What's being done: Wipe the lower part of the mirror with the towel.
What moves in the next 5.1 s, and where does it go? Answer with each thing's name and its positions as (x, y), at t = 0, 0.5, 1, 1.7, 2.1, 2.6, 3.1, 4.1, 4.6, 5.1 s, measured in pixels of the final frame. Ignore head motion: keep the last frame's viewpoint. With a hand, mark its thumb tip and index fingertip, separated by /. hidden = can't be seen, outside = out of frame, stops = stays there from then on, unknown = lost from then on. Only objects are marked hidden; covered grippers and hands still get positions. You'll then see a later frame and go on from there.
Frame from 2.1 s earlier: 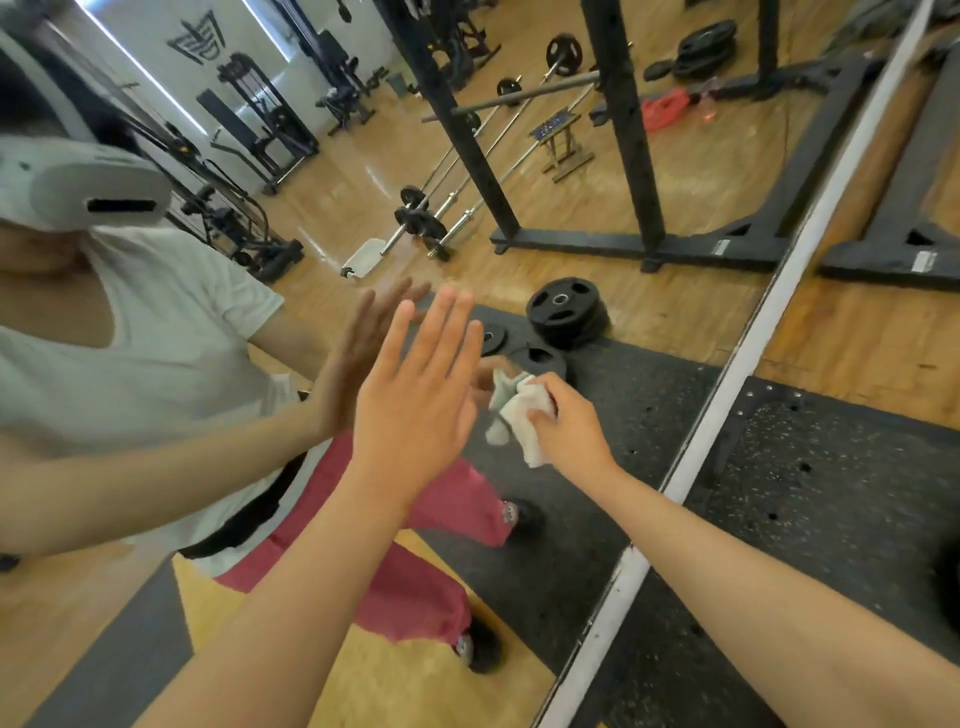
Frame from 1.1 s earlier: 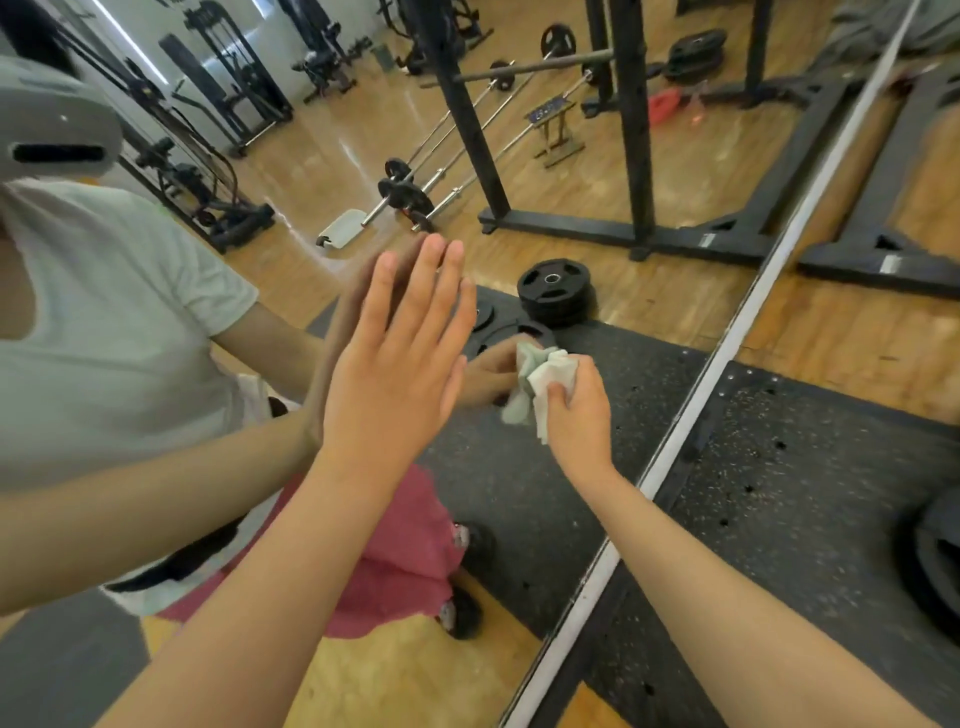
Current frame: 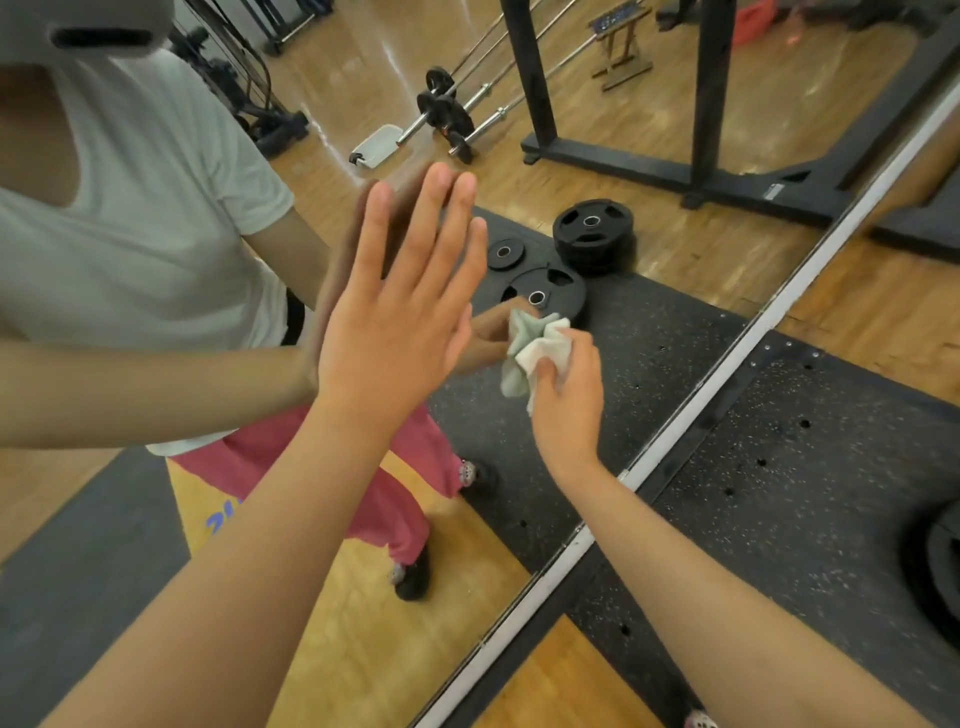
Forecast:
white towel: (545, 353) (454, 452) (449, 458) (391, 520) (284, 654) (358, 570) (263, 660) outside (264, 663) outside
left hand: (469, 288)/(477, 200) (472, 302)/(486, 200) (258, 472)/(272, 390) (276, 509)/(259, 425) (278, 510)/(253, 422) (273, 501)/(254, 418) (264, 510)/(257, 424) outside outside outside
right hand: (543, 362)/(550, 335) (459, 457)/(456, 430) (451, 466)/(449, 451) (391, 526)/(388, 511) (291, 649)/(277, 644) (359, 574)/(359, 556) (268, 660)/(259, 652) outside (269, 673)/(259, 661) outside

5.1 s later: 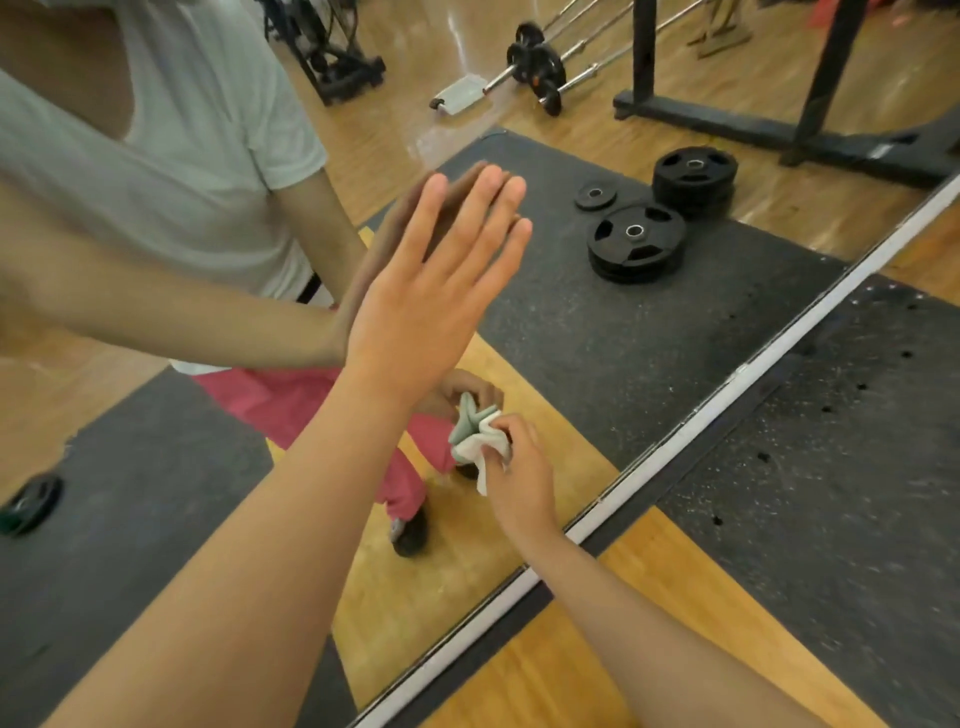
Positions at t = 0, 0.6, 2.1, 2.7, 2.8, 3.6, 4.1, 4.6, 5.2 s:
white towel: (483, 446) (443, 469) (287, 557) (302, 412) (257, 507) (390, 505) (291, 618) (217, 649) (131, 719)
left hand: (485, 264)/(526, 202) (491, 281)/(527, 207) (145, 541)/(180, 459) (154, 533)/(179, 460) (159, 534)/(182, 459) (156, 530)/(182, 463) (166, 541)/(190, 474) (171, 542)/(184, 480) (137, 593)/(164, 509)
right hand: (486, 445)/(484, 434) (442, 473)/(445, 454) (294, 566)/(284, 549) (305, 430)/(305, 410) (264, 505)/(261, 479) (387, 509)/(390, 501) (295, 617)/(291, 605) (216, 656)/(213, 638) (142, 720)/(126, 721)

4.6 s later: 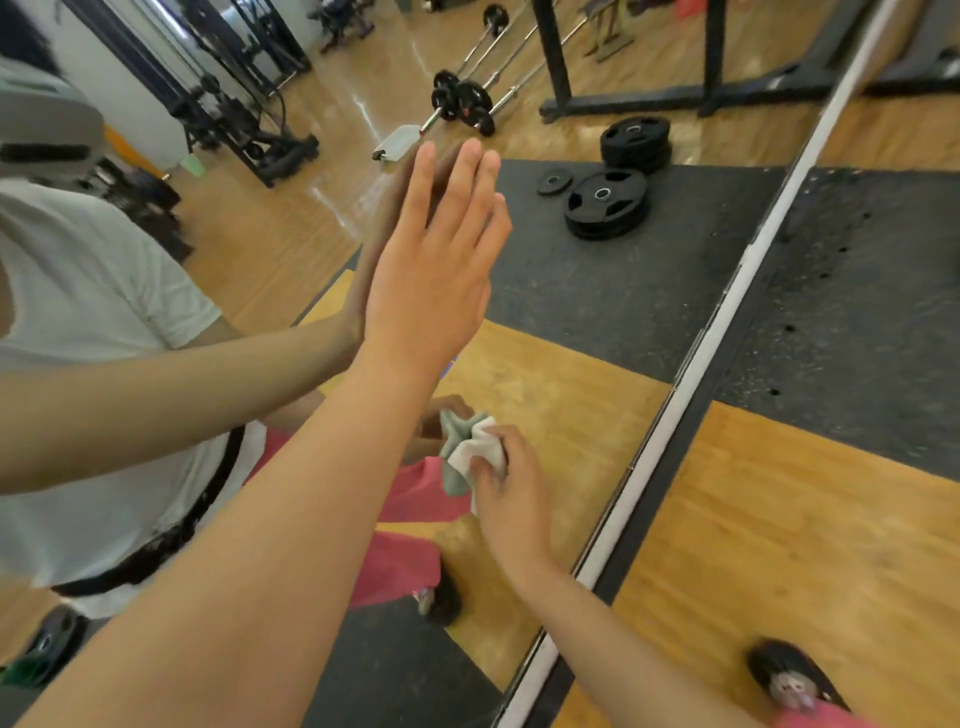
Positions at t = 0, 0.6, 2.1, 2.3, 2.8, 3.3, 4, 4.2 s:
white towel: (477, 450) (422, 530) (518, 334) (473, 340) (343, 510) (408, 450) (220, 722) (270, 640)
left hand: (483, 257)/(492, 186) (482, 283)/(483, 212) (263, 399)/(278, 301) (267, 395)/(280, 305) (262, 403)/(278, 312) (216, 531)/(249, 436) outside outside
right hand: (475, 462)/(473, 437) (428, 534)/(422, 525) (517, 347)/(518, 340) (473, 357)/(475, 340) (357, 522)/(342, 497) (413, 463)/(407, 458) (237, 727)/(220, 717) (275, 646)/(269, 652)

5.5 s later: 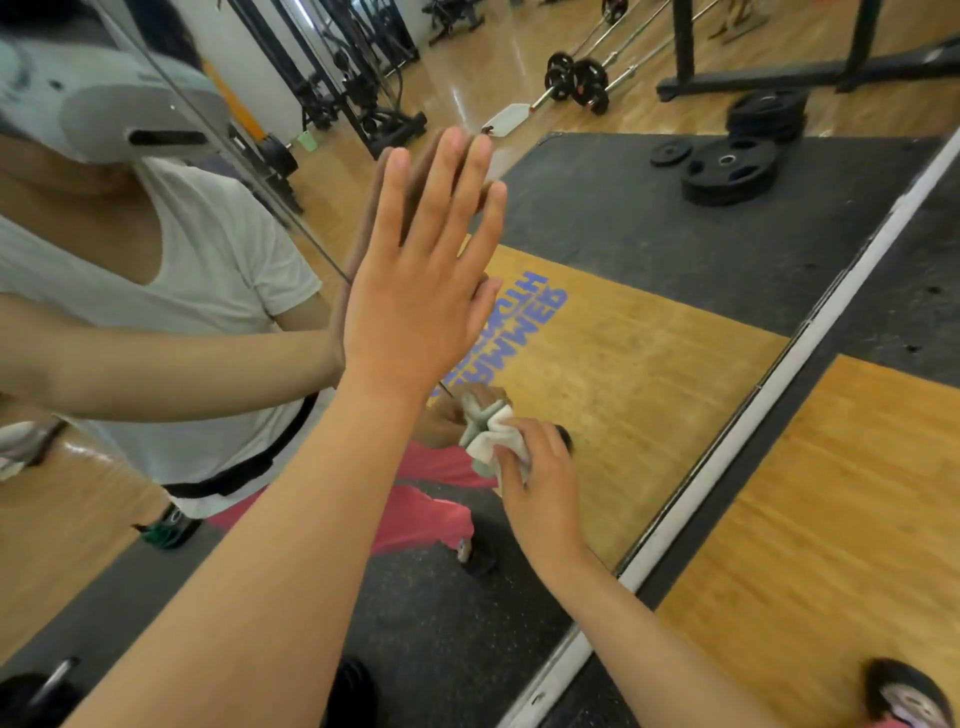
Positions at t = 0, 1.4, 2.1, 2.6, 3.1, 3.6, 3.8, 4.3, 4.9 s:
white towel: (497, 441) (509, 454) (548, 415) (612, 366) (599, 288) (626, 379) (629, 387) (665, 305) (661, 330)
left hand: (499, 262)/(494, 164) (498, 263)/(495, 164) (495, 263)/(494, 169) (496, 265)/(497, 170) (485, 257)/(485, 163) (573, 218)/(600, 149) (580, 225)/(602, 152) stops
right hand: (501, 447)/(498, 426) (504, 459)/(504, 443) (546, 412)/(553, 408) (608, 362)/(620, 352) (605, 288)/(610, 273) (630, 372)/(633, 370) (634, 377)/(637, 379) (668, 303)/(677, 304) (660, 322)/(663, 315)

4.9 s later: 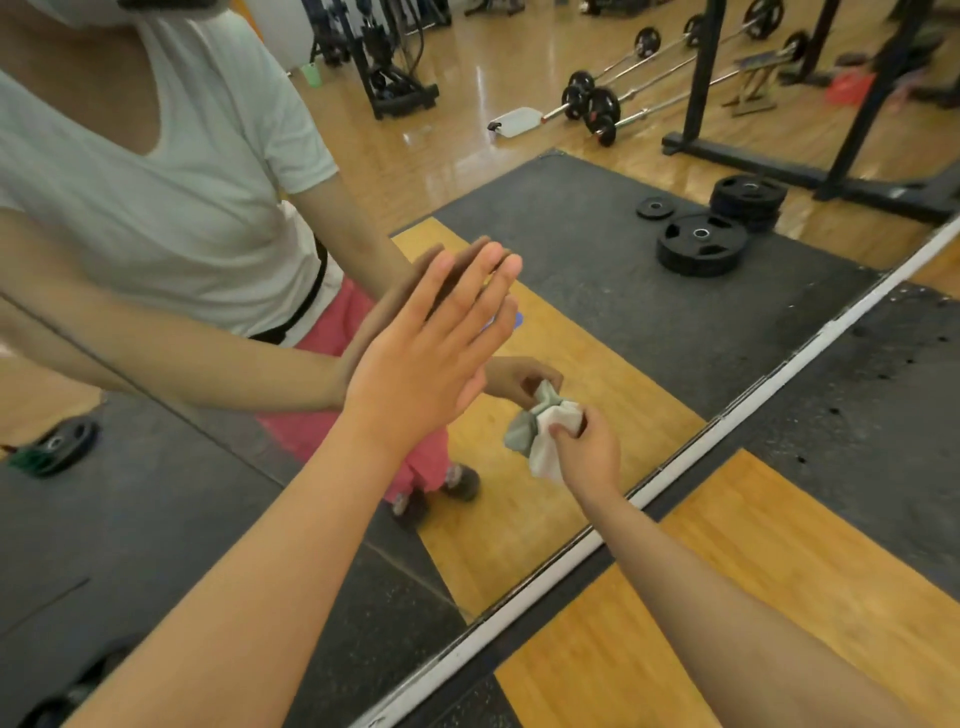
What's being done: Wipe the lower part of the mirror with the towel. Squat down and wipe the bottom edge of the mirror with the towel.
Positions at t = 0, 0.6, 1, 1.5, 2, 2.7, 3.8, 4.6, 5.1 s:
white towel: (555, 431) (576, 414) (638, 370) (569, 432) (570, 429) (539, 451) (393, 570) (411, 544) (524, 461)
left hand: (476, 339)/(506, 276) (475, 338)/(501, 273) (471, 343)/(495, 283) (473, 341)/(503, 280) (465, 350)/(502, 282) (371, 494)/(358, 456) (371, 499)/(357, 463) (371, 497)/(356, 459) (423, 484)/(380, 453)
right hand: (556, 423)/(561, 416) (578, 410)/(584, 401) (637, 363)/(646, 361) (568, 422)/(576, 414) (568, 419)/(576, 414) (534, 443)/(545, 437) (389, 570)/(388, 564) (406, 543)/(406, 534) (521, 465)/(526, 454)

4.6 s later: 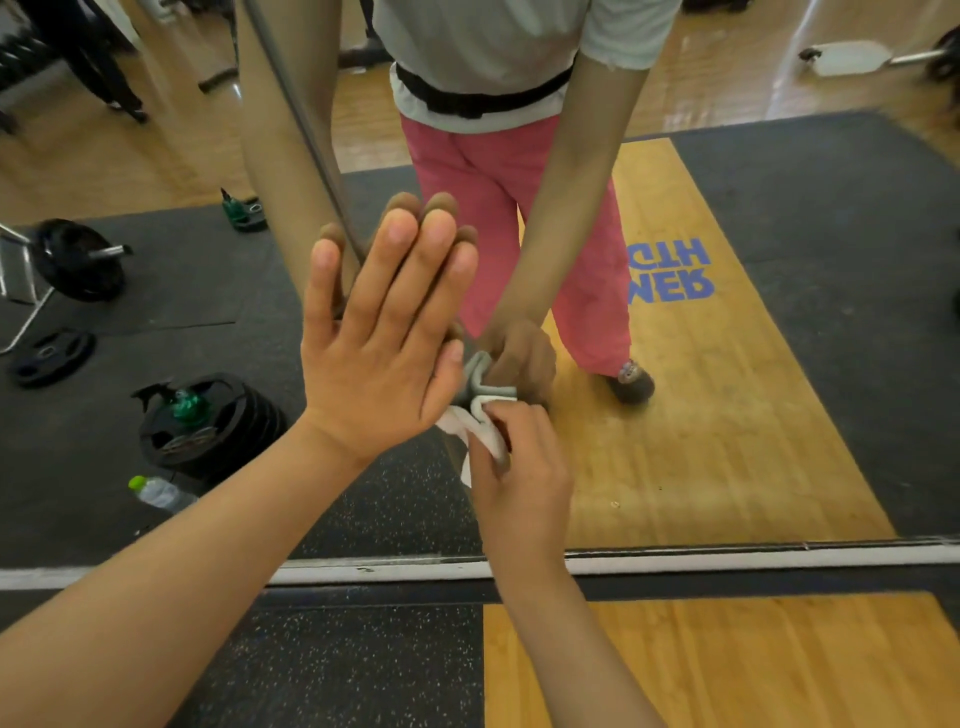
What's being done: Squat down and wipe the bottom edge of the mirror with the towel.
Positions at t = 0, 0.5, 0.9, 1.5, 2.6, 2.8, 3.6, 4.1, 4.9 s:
white towel: (474, 428) (685, 418) (812, 420) (881, 423) outside outside outside outside outside
left hand: (456, 327)/(465, 234) (533, 355)/(502, 260) (759, 388)/(893, 313) (924, 310)/outside outside outside outside outside outside
right hand: (469, 422)/(475, 412) (676, 422)/(694, 410) (807, 424)/(820, 413) (880, 427)/(902, 420) outside outside outside outside outside

